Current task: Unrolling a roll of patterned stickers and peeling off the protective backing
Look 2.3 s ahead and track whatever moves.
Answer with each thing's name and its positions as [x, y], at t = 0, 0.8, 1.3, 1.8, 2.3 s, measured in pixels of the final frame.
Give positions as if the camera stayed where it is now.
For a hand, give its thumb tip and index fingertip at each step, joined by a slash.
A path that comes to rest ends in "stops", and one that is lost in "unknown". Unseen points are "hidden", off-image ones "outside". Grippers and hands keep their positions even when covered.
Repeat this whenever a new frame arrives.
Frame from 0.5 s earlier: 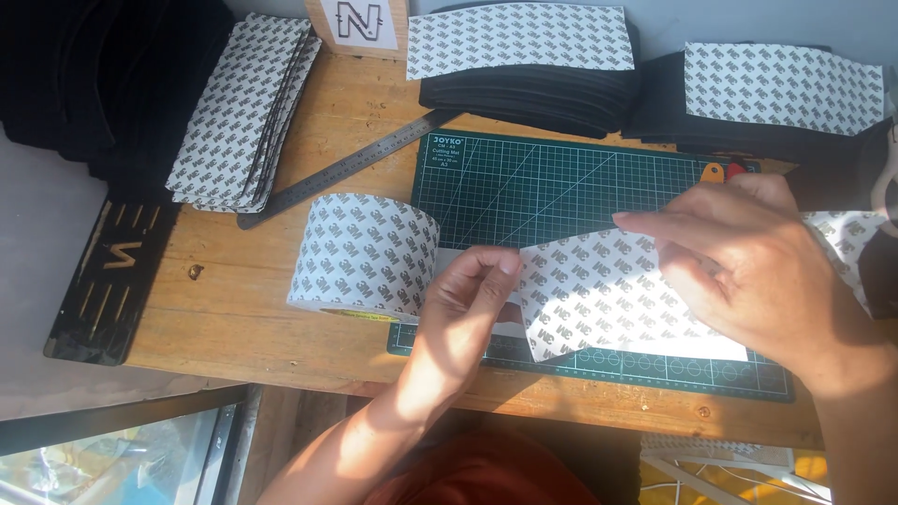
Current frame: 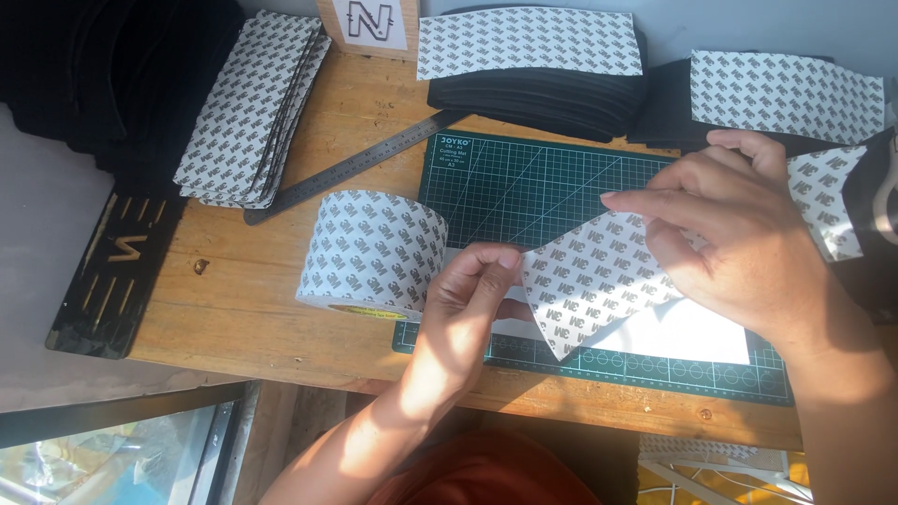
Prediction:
patterned sticker backing sheet: [659, 252] [584, 227] [595, 210] [606, 205] [598, 226]
left hand: [511, 265]/[523, 268] [527, 244]/[539, 248] [545, 260]/[552, 257] [552, 264]/[564, 259] [563, 271]/[570, 263]
right hand: [663, 207]/[614, 206] [625, 197]/[631, 186] [574, 271]/[573, 256] [572, 276]/[575, 258] [584, 278]/[583, 264]

